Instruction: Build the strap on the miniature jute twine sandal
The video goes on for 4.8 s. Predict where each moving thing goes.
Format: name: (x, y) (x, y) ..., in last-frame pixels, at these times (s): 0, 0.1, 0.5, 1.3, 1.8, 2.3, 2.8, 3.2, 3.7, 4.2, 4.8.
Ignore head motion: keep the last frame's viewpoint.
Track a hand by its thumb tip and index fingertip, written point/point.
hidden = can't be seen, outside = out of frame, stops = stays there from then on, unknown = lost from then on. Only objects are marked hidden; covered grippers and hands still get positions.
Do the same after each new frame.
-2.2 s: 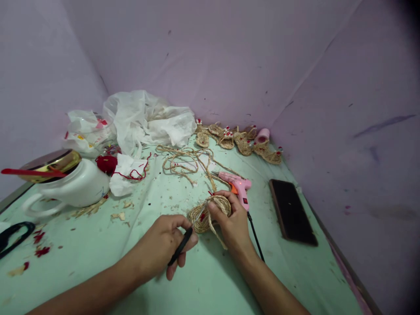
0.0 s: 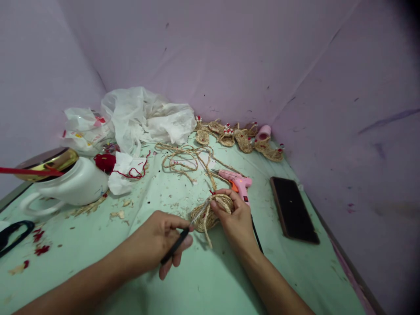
black-handled scissors: (187, 230) (185, 225) (189, 239) (165, 201) stops
miniature jute sandal: (211, 213) (211, 213) (213, 213) (196, 244) (188, 247) (194, 226) (192, 238) (195, 237) (195, 237) (195, 232) (189, 210)
left hand: (196, 238)/(193, 247) (196, 227)/(197, 236) (201, 248)/(196, 247) (159, 210)/(165, 214) (185, 234)/(188, 247) (185, 233)/(187, 235) (190, 224)/(188, 223) (181, 226)/(187, 220) (185, 221)/(191, 213) (188, 218)/(190, 211) (186, 207)/(182, 200)
right hand: (210, 201)/(215, 195) (211, 201)/(215, 195) (214, 199)/(220, 193) (204, 240)/(208, 221) (196, 238)/(202, 223) (195, 230)/(200, 217) (194, 226)/(198, 212) (197, 224)/(201, 211) (198, 222)/(202, 209) (195, 215)/(200, 203) (200, 209)/(202, 208)

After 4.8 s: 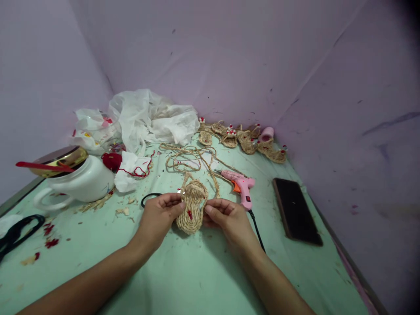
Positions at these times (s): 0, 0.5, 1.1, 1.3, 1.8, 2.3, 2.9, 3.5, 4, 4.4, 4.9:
miniature jute sandal: (192, 207) (192, 212) (195, 209) (193, 208) (197, 210) (193, 206) (195, 207) (196, 209) (198, 211) (199, 212) (196, 211)
left hand: (190, 204)/(186, 198) (190, 208)/(189, 209) (190, 208)/(192, 206) (188, 206)/(190, 203) (189, 209)/(193, 207) (187, 204)/(187, 198) (190, 205)/(189, 200) (191, 207)/(190, 202) (192, 209)/(191, 204) (192, 210)/(192, 205) (191, 207)/(190, 202)
right hand: (203, 206)/(205, 206) (199, 209)/(204, 213) (204, 207)/(207, 206) (205, 204)/(210, 207) (209, 197)/(216, 186) (215, 206)/(207, 202) (209, 206)/(205, 206) (207, 204)/(207, 204) (210, 209)/(213, 194) (211, 210)/(214, 204) (207, 211)/(208, 201)

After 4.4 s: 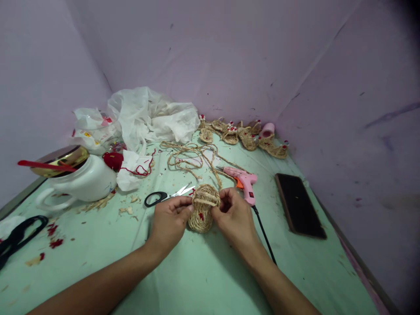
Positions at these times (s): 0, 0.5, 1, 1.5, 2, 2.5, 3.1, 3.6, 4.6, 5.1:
miniature jute sandal: (203, 209) (200, 207) (199, 204) (200, 204) (209, 219) (209, 221) (207, 221) stops
left hand: (196, 207)/(196, 202) (195, 204)/(194, 199) (194, 203)/(192, 199) (195, 203)/(194, 203) (197, 205)/(196, 205) (198, 207)/(200, 211) (194, 211)/(204, 203) (196, 211)/(205, 205) (189, 216)/(191, 222) (192, 216)/(195, 221)
right hand: (215, 207)/(218, 201) (211, 207)/(211, 198) (209, 203)/(213, 200) (210, 199)/(213, 200) (214, 206)/(212, 208) (218, 214)/(213, 197) (215, 216)/(208, 205) (217, 219)/(212, 205) (215, 214)/(215, 207) (214, 213)/(212, 212)

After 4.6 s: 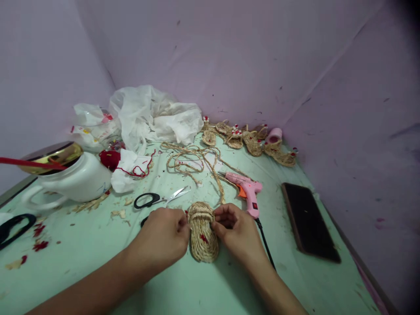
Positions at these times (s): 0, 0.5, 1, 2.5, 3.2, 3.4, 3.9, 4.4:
miniature jute sandal: (203, 232) (203, 229) (200, 229) (203, 216) (203, 218) (204, 217) (203, 218) (186, 210)
left hand: (185, 225)/(186, 232) (188, 225)/(191, 230) (187, 222)/(192, 226) (193, 216)/(200, 216) (193, 217)/(198, 220) (193, 216)/(199, 218) (196, 216)/(198, 219) (187, 199)/(183, 198)
right hand: (213, 224)/(214, 217) (213, 224)/(210, 222) (210, 225)/(210, 222) (212, 225)/(210, 221) (209, 229)/(208, 230) (211, 226)/(209, 227) (210, 226)/(208, 226) (238, 201)/(236, 199)

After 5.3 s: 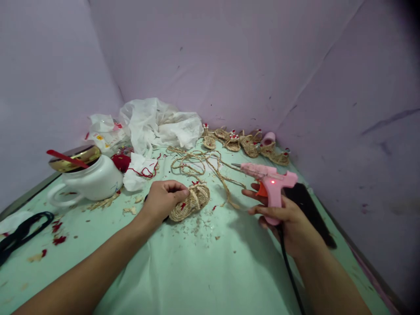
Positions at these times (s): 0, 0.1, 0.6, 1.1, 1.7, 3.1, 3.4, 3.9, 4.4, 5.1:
pink hot glue gun: (272, 183) (264, 189) (237, 206) (233, 206) (235, 204) (228, 212) (229, 211) (237, 205) (233, 206) (227, 213)
right hand: (258, 207)/(252, 192) (257, 208)/(246, 195) (242, 219)/(224, 218) (238, 217)/(224, 222) (240, 218)/(234, 229) (234, 227)/(239, 244) (234, 225)/(229, 234) (243, 220)/(236, 229) (238, 220)/(239, 236) (235, 230)/(238, 243)

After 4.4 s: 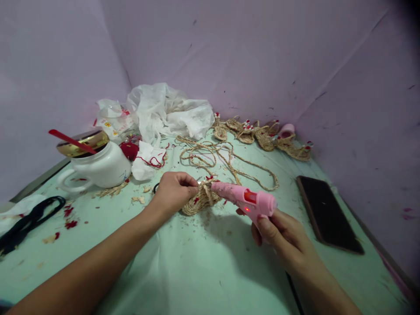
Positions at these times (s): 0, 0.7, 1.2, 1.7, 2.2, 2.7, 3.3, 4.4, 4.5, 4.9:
miniature jute sandal: (201, 198) (200, 198) (200, 199) (200, 199) (201, 197) (205, 204) (216, 217) (219, 215) (219, 216) (224, 193)
pink hot glue gun: (249, 201) (242, 209) (238, 209) (240, 207) (276, 189) (267, 182) (270, 184) stops
left hand: (201, 191)/(199, 189) (199, 189)/(199, 188) (199, 190)/(199, 190) (199, 191)/(199, 191) (199, 190)/(198, 188) (202, 195)/(202, 195) (206, 206)/(214, 207) (214, 218)/(218, 211) (214, 222)/(219, 211) (214, 197)/(223, 179)
right hand: (257, 218)/(256, 235) (254, 229)/(257, 243) (248, 229)/(246, 233) (248, 228)/(252, 238) (280, 204)/(267, 211) (278, 186)/(278, 198) (229, 215)/(223, 203) (236, 217)/(225, 201) (234, 216)/(225, 199) (236, 190)/(238, 140)

